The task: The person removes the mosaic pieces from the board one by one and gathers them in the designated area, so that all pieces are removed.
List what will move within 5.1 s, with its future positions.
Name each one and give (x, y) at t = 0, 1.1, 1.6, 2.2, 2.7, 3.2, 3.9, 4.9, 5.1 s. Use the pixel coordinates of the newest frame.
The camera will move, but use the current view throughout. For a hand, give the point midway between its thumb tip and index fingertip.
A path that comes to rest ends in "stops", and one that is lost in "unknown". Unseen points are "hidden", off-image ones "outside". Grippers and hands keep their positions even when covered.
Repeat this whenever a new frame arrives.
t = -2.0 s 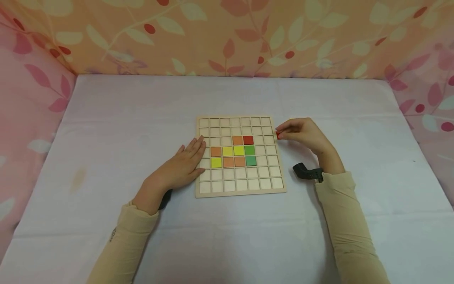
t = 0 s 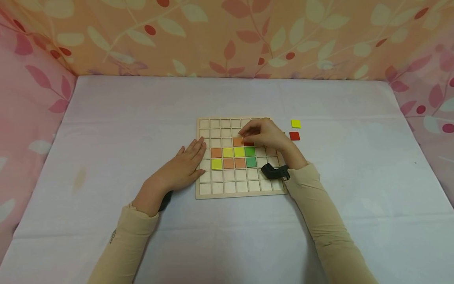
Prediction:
orange square mosaic tile: (238, 142) (238, 142) (235, 136) (237, 137) (240, 136) (243, 136) (259, 136) (269, 133) (271, 132)
right hand: (240, 137) (238, 141) (238, 138) (237, 139) (240, 137) (244, 137) (260, 136) (271, 133) (273, 132)

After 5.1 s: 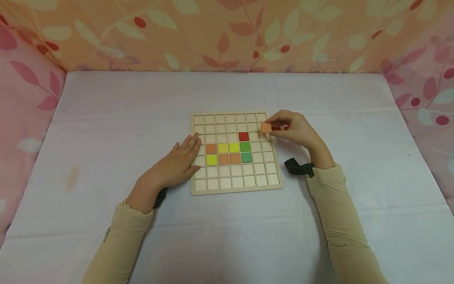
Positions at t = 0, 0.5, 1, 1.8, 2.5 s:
orange square mosaic tile: (266, 127) (270, 126) (275, 125) (284, 125) (292, 126)
right hand: (268, 128) (272, 127) (277, 125) (285, 125) (295, 126)

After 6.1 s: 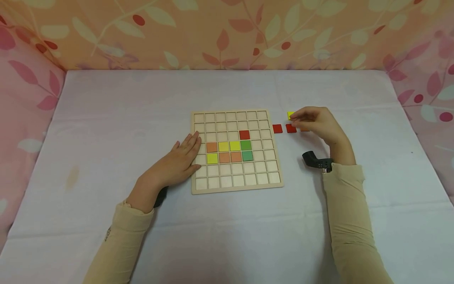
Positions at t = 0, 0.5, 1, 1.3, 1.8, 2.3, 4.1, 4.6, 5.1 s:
right hand: (291, 120) (275, 124) (262, 128) (256, 131) (250, 130) (248, 132) (248, 133) (248, 131) (252, 129)

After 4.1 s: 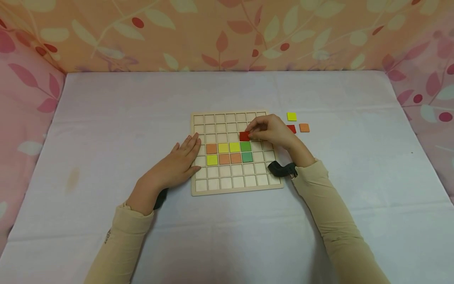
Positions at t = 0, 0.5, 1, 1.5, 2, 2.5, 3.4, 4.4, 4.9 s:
red square mosaic tile: (245, 136) (245, 136) (249, 134) (251, 134) (254, 132) (259, 130) (271, 125) (281, 123) (287, 121)
right hand: (247, 134) (248, 132) (251, 130) (253, 130) (257, 129) (262, 127) (275, 122) (284, 119) (290, 117)

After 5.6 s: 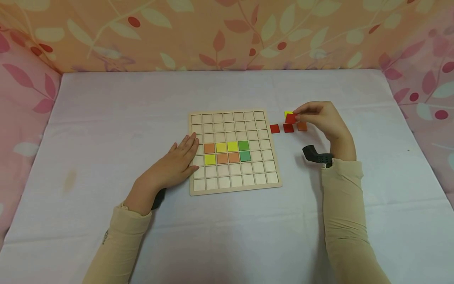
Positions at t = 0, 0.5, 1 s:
red square mosaic tile: (291, 118) (296, 118) (300, 118)

